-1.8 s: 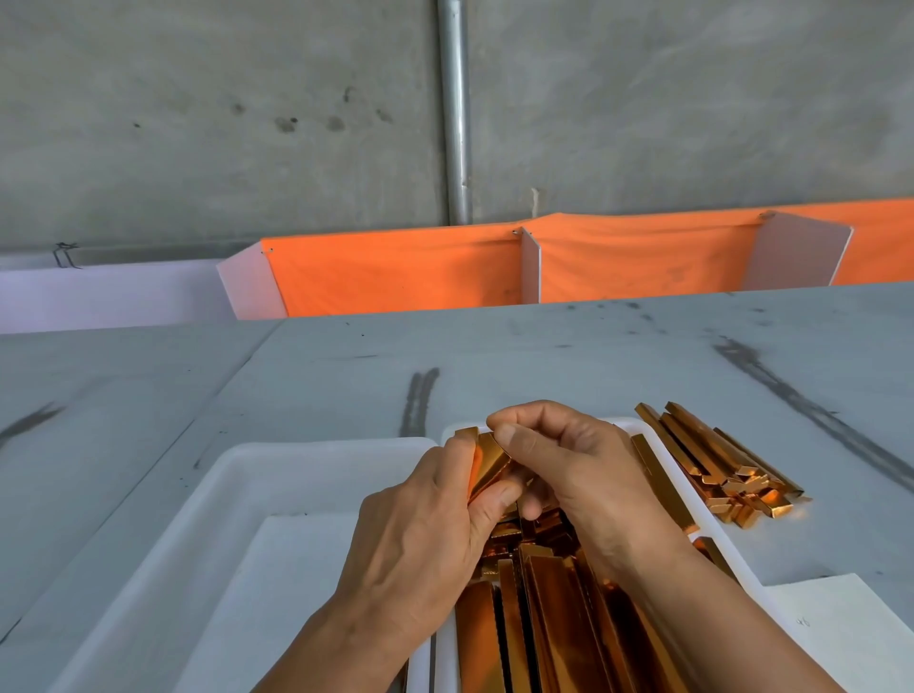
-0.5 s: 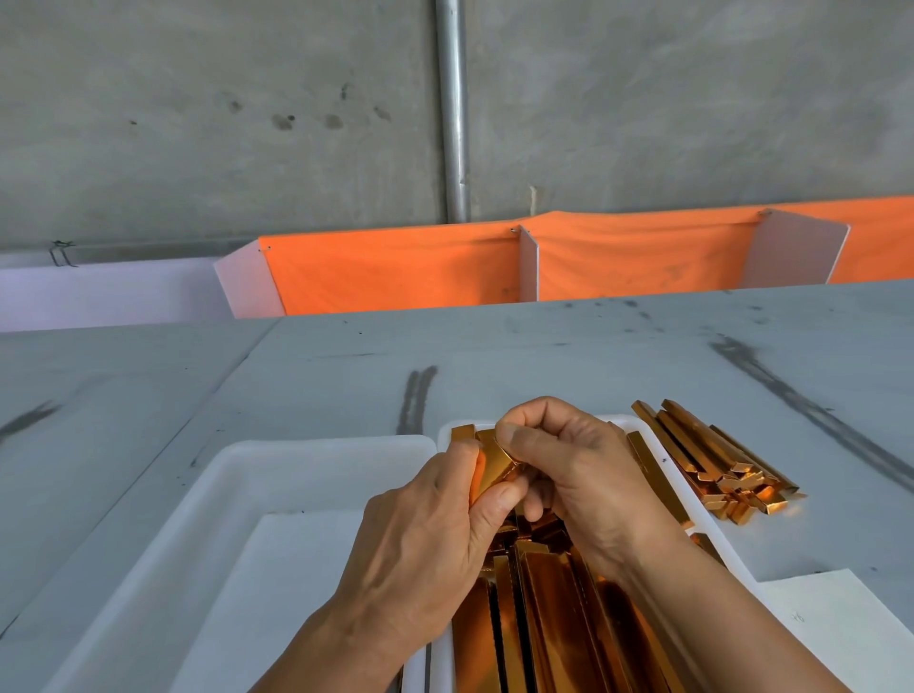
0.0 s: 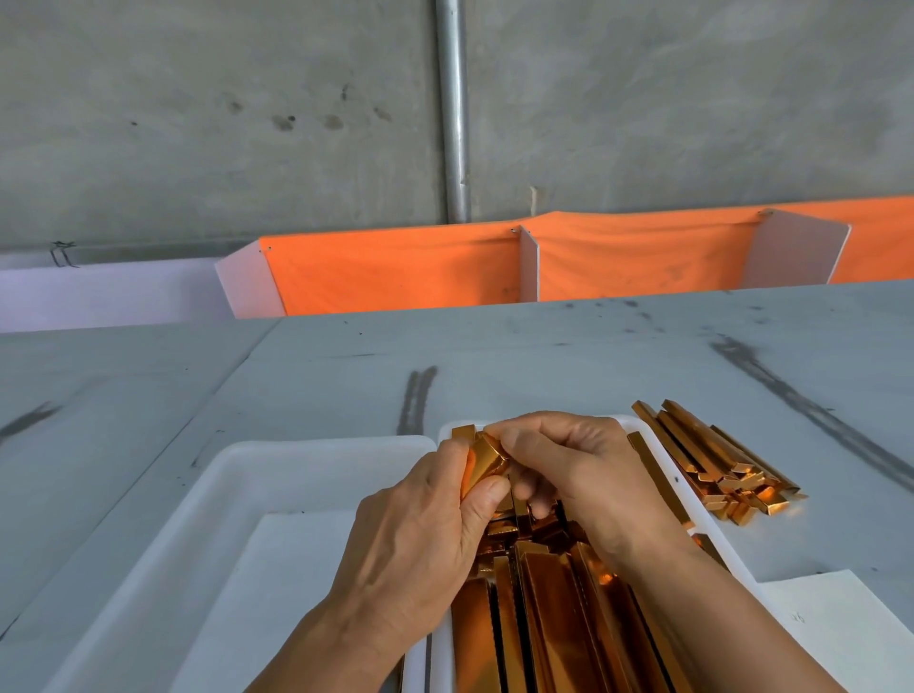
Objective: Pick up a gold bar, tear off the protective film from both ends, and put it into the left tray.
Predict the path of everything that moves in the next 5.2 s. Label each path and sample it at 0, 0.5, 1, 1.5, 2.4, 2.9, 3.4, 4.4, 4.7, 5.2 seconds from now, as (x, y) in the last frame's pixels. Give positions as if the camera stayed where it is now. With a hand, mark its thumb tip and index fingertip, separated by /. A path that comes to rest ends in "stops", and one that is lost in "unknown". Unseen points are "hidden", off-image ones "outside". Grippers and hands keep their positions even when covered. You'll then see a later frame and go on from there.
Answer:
slim gold foil bar: (480, 463) (484, 464) (476, 462) (463, 455) (470, 449) (479, 457) (488, 469) (495, 468) (487, 466) (474, 441)
left hand: (508, 495)/(491, 461) (518, 496)/(496, 470) (510, 485)/(485, 457) (493, 476)/(473, 442) (505, 471)/(483, 418) (518, 470)/(499, 429) (523, 483)/(502, 462) (520, 490)/(504, 485) (512, 485)/(501, 486) (480, 469)/(429, 392)
right hand: (504, 426)/(482, 443) (501, 432)/(487, 442) (497, 432)/(483, 447) (485, 442)/(465, 431) (484, 436)/(485, 433) (488, 430)/(490, 447) (495, 436)/(492, 449) (500, 427)/(496, 446) (485, 434)/(483, 443) (543, 403)/(536, 388)

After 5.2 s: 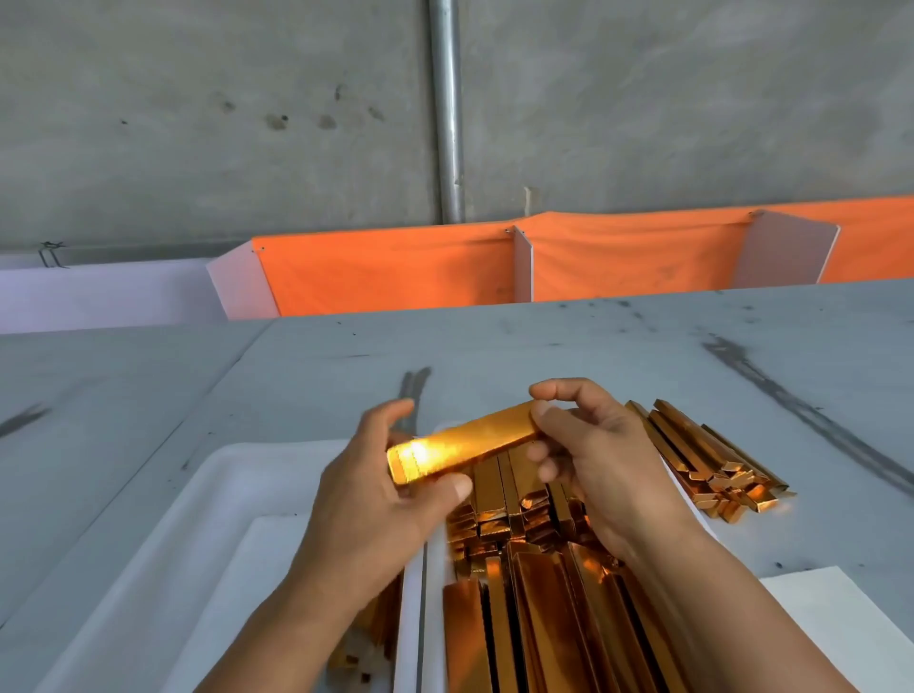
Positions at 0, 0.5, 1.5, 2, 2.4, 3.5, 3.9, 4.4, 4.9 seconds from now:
slim gold foil bar: (467, 442) (429, 448) (462, 465) (473, 484) (471, 481) (450, 465) (450, 464) (465, 465) (467, 470)
left hand: (473, 470)/(421, 393) (457, 439)/(444, 422) (491, 496)/(452, 463) (512, 517)/(467, 484) (512, 509)/(463, 485) (480, 488)/(451, 464) (482, 484)/(451, 465) (503, 489)/(461, 459) (508, 500)/(463, 483)
right hand: (535, 404)/(528, 389) (492, 435)/(485, 443) (490, 466)/(461, 464) (485, 447)/(476, 440) (484, 448)/(475, 450) (462, 455)/(448, 427) (463, 451)/(447, 433) (501, 416)/(472, 431) (468, 444)/(469, 454)

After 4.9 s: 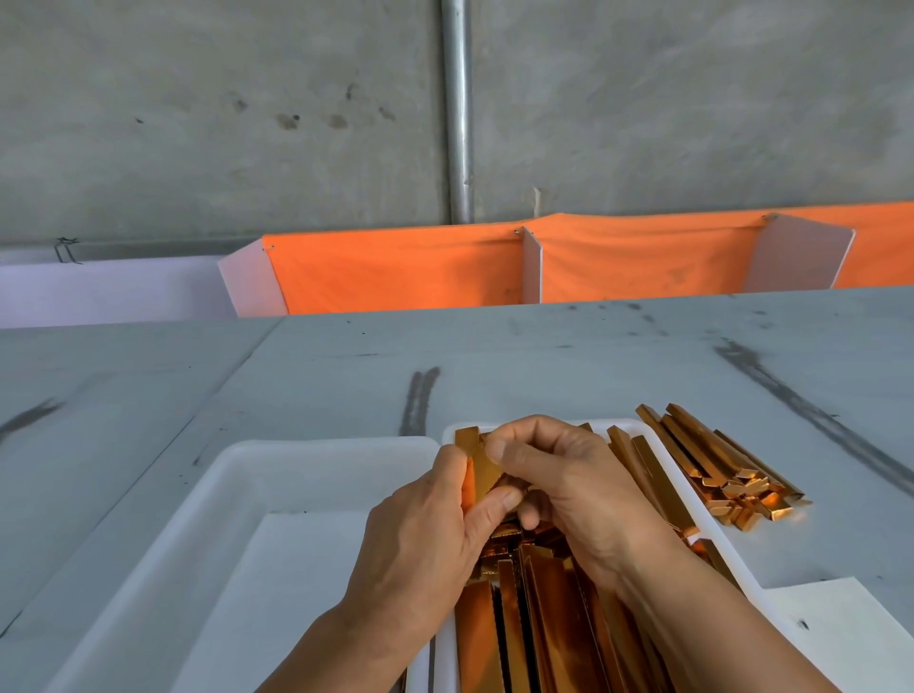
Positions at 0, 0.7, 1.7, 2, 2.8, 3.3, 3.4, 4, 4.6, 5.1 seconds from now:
slim gold foil bar: (481, 472) (492, 480) (479, 473) (461, 469) (486, 460) (483, 461) (487, 450) (626, 538) (671, 620) (758, 677)
slim gold foil bar: hidden hidden hidden hidden hidden hidden hidden (389, 579) (380, 573) (441, 483)
left hand: (523, 503)/(476, 485) (536, 511)/(488, 494) (521, 499)/(473, 482) (491, 493)/(457, 480) (506, 487)/(487, 448) (508, 484)/(486, 440) (496, 469)/(480, 428) (379, 480)/(372, 482) (367, 572)/(367, 578) (425, 493)/(436, 484)
right hand: (482, 445)/(483, 456) (493, 448)/(502, 457) (498, 446)/(480, 447) (476, 460)/(458, 439) (519, 415)/(509, 431) (513, 428)/(507, 420) (527, 412)/(522, 403) (606, 445)/(582, 446) (619, 494)/(596, 514) (563, 455)/(554, 479)

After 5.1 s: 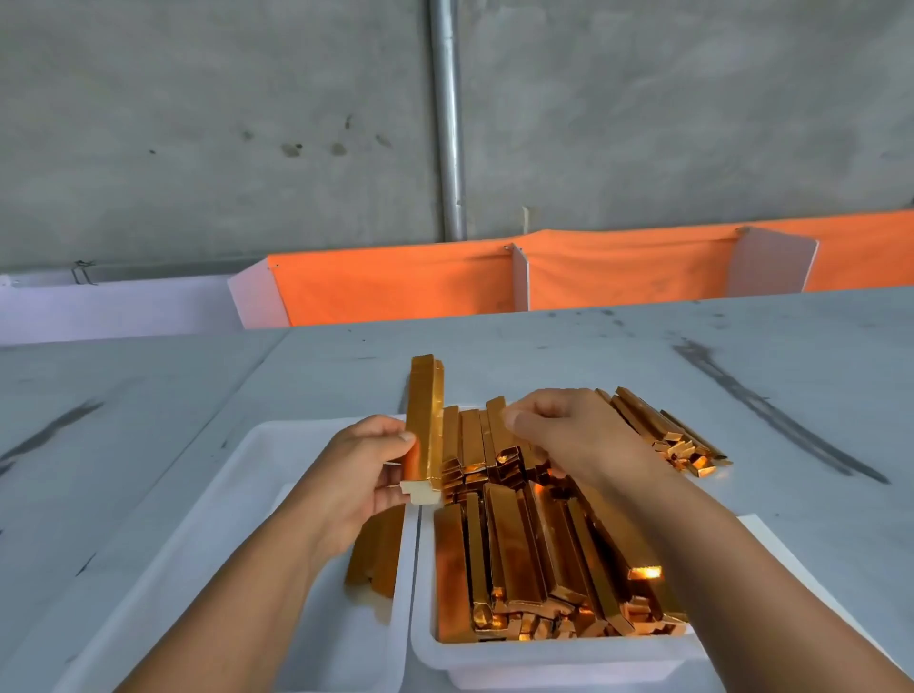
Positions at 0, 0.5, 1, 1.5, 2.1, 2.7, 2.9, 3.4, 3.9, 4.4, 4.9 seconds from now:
slim gold foil bar: (423, 427) (468, 453) (467, 439) (452, 429) (440, 430) (434, 450) (432, 451) (429, 456) (450, 428) stops
left hand: (412, 437)/(420, 433) (470, 431)/(498, 468) (484, 433)/(494, 454) (470, 417)/(479, 439) (448, 409)/(474, 441) (448, 417)/(481, 460) (445, 413)/(481, 460) (441, 413)/(471, 451) (484, 449)/(469, 442) (478, 431)/(458, 431) (474, 440)/(446, 421)
right hand: (508, 404)/(502, 422) (482, 382)/(474, 382) (479, 385)/(476, 374) (464, 390)/(462, 371) (480, 383)/(466, 372) (483, 402)/(461, 370) (484, 398)/(464, 385) (480, 408)/(465, 397) (476, 404)/(466, 394) (476, 405)/(465, 389) (466, 410)/(454, 404)

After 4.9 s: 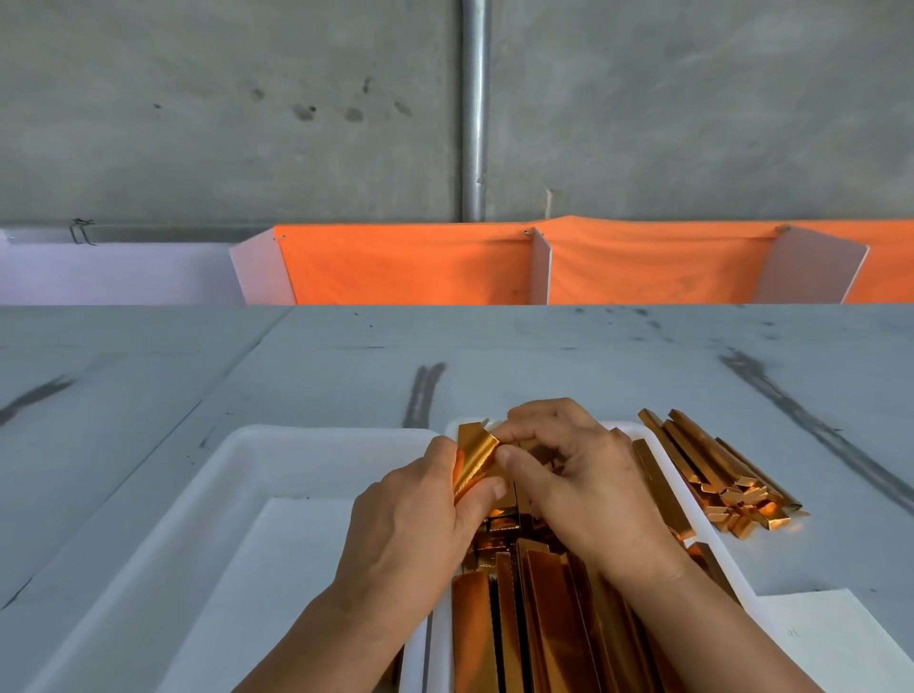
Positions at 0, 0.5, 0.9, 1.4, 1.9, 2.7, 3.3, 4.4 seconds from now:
slim gold foil bar: (473, 464) (489, 468) (485, 468) (477, 459) (478, 458) (498, 469) (500, 473) (493, 468)
left hand: (511, 492)/(471, 453) (529, 506)/(486, 469) (522, 488)/(480, 455) (512, 482)/(476, 446) (518, 493)/(479, 447) (537, 518)/(493, 468) (543, 522)/(495, 475) (530, 514)/(485, 461)
right hand: (499, 445)/(485, 438) (519, 428)/(508, 425) (514, 428)/(492, 432) (496, 435)/(482, 410) (523, 411)/(506, 383) (509, 433)/(507, 439) (513, 438)/(513, 445) (510, 442)/(504, 438)

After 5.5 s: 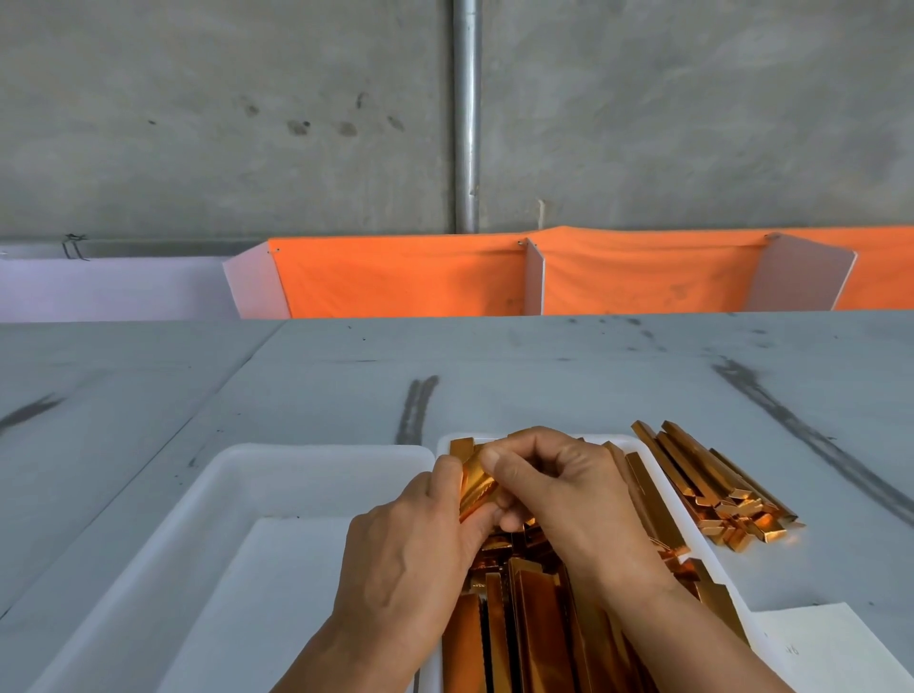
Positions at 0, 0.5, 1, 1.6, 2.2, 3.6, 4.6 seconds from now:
slim gold foil bar: (476, 484) (480, 488) (479, 459) (440, 456) (435, 473) (469, 502) (449, 485)
left hand: (517, 516)/(470, 475) (516, 517)/(478, 458) (477, 477)/(435, 413) (466, 470)/(463, 439) (472, 481)/(429, 478) (509, 527)/(467, 497) (481, 491)/(454, 507)
right hand: (484, 452)/(480, 462) (490, 452)/(489, 464) (550, 425)/(541, 431) (487, 472)/(476, 490) (485, 458)/(470, 461) (481, 474)/(473, 469) (464, 474)/(446, 443)

